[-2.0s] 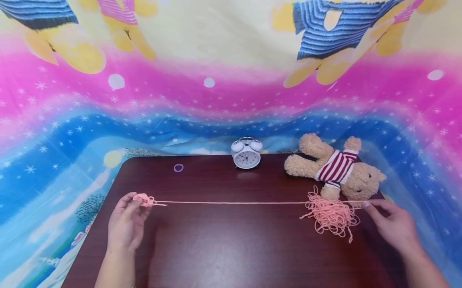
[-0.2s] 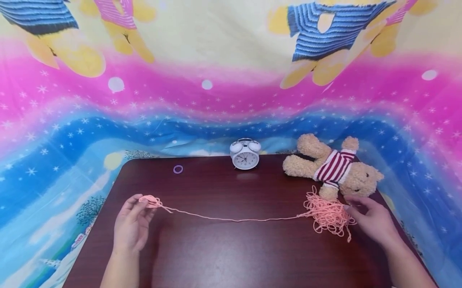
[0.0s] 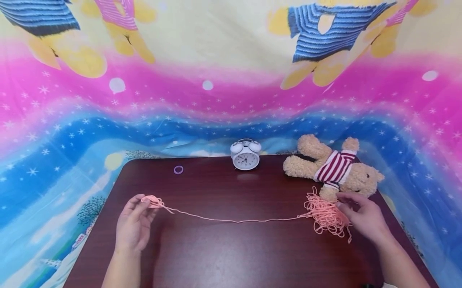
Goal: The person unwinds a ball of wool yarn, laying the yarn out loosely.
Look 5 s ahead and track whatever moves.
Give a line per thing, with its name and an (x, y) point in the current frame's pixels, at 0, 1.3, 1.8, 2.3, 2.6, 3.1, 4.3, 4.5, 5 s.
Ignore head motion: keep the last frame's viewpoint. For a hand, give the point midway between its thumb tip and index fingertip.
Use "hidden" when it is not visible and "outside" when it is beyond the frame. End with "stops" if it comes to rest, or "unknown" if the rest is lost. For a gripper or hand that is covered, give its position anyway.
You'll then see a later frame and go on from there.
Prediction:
pink wool yarn: (326, 214) (335, 216) (331, 217) (330, 216) (330, 216) (330, 216) (341, 213) (330, 213) (323, 213)
left hand: (143, 197) (181, 194) (200, 197) (213, 199) (213, 199) (203, 197) (178, 195) (175, 196) (171, 196)
right hand: (333, 199) (273, 195) (245, 206) (229, 218) (229, 219) (241, 217) (292, 204) (301, 203) (324, 203)

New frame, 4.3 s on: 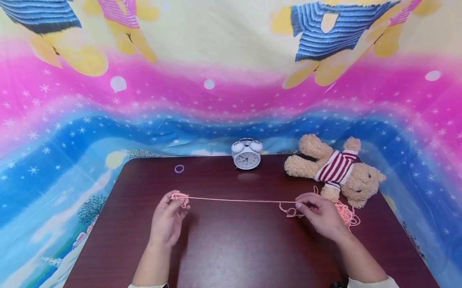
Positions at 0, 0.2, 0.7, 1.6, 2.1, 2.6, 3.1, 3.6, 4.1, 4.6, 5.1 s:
pink wool yarn: (342, 214) (332, 213) (325, 214) (329, 213) (329, 214) (330, 214) (329, 215) (324, 216) (338, 216) (332, 216) (333, 217)
left hand: (179, 195) (176, 195) (172, 195) (154, 194) (140, 196) (134, 198) (140, 196) (148, 193) (161, 192) (169, 195) (178, 198)
right hand: (293, 203) (302, 203) (325, 203) (360, 201) (366, 202) (360, 205) (347, 203) (325, 193) (283, 190) (238, 200) (204, 209)

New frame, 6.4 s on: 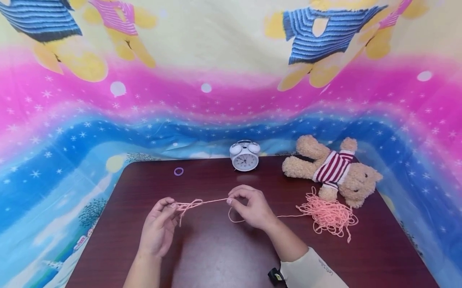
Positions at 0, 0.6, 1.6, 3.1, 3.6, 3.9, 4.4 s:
left hand: (170, 202) (156, 202) (159, 201) (244, 191) (280, 193) (292, 197) unknown
right hand: (225, 201) (254, 197) (321, 191) (419, 207) (378, 203) (349, 203) unknown

